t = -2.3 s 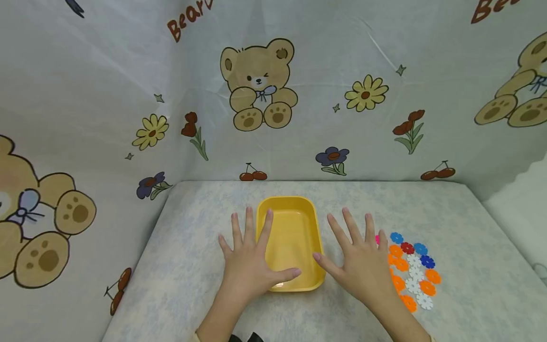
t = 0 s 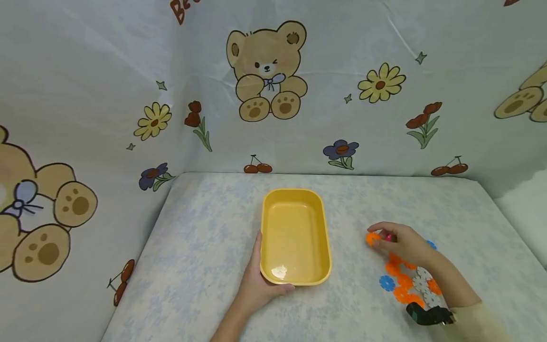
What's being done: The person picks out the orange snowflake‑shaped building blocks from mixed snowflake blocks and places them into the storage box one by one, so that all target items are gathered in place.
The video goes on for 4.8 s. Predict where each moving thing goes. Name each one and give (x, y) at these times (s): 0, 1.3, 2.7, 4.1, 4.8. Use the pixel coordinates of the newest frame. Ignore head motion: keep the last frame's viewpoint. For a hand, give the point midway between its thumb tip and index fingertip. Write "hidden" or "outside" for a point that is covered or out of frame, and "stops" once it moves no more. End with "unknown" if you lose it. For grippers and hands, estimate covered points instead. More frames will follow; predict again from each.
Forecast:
orange snowflake block: (373, 238) (288, 212) (279, 214) stops
right hand: (374, 238) (291, 213) (284, 210) (398, 260) (398, 260)

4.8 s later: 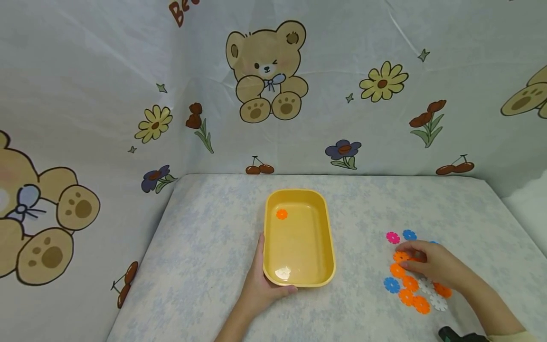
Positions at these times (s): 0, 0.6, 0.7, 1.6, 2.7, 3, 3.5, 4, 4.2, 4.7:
orange snowflake block: (401, 257) (398, 252) (393, 247) (303, 230) (278, 228) stops
right hand: (402, 261) (399, 256) (395, 251) (307, 234) (280, 231) (282, 231) (285, 232) (288, 233) (288, 233) (304, 222)

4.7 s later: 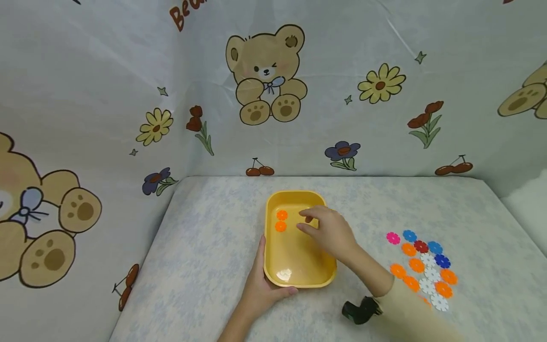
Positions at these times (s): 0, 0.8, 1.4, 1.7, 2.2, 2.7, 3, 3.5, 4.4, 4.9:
orange snowflake block: (397, 272) (397, 272) (396, 270) (395, 269) (394, 269) (362, 245) (326, 233) (288, 236) (280, 237) (281, 236)
right hand: (304, 223) (401, 272) (398, 274) (397, 274) (395, 274) (366, 248) (331, 239) (291, 240) stops

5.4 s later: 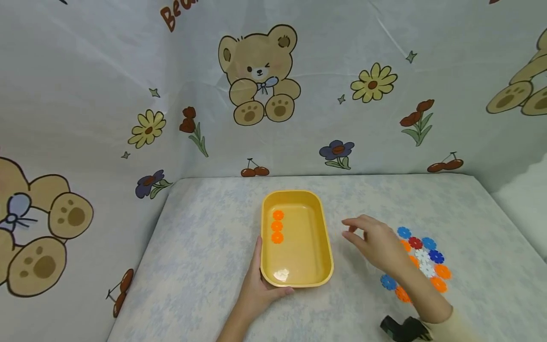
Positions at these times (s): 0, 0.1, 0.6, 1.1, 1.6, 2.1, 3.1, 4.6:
orange snowflake block: (406, 280) (406, 280) (405, 277) (408, 277) (410, 280) (400, 267) (293, 238) (278, 249)
right hand: (345, 233) (364, 241) (403, 280) (406, 280) (409, 283) (400, 271) (295, 243) (283, 253)

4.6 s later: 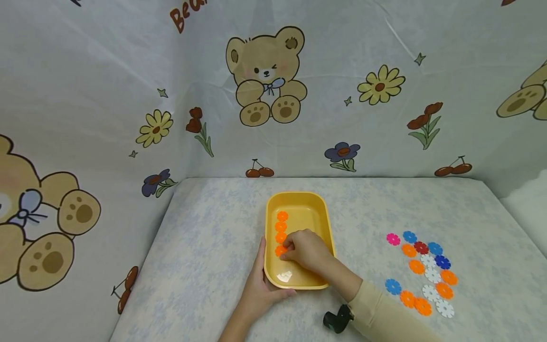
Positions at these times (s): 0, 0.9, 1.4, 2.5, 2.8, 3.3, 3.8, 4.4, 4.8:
orange snowflake block: (409, 299) (409, 299) (409, 299) (409, 292) (408, 280) (363, 236) (296, 250) (281, 269) (281, 268)
right hand: (286, 255) (314, 238) (399, 277) (409, 294) (406, 281) (364, 236) (299, 253) (285, 272) (287, 268)

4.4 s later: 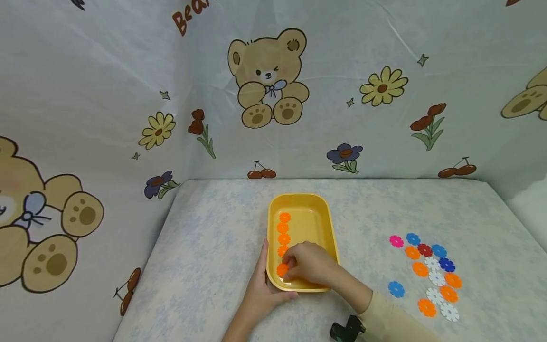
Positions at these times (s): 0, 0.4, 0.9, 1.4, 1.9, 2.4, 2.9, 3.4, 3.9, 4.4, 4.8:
orange snowflake block: (413, 253) (413, 253) (413, 253) (412, 253) (409, 252) (406, 254) (344, 219) (307, 216) stops
right hand: (288, 274) (290, 271) (349, 242) (414, 258) (411, 257) (405, 256) (347, 224) (310, 219) (306, 223) (310, 223) (326, 201)

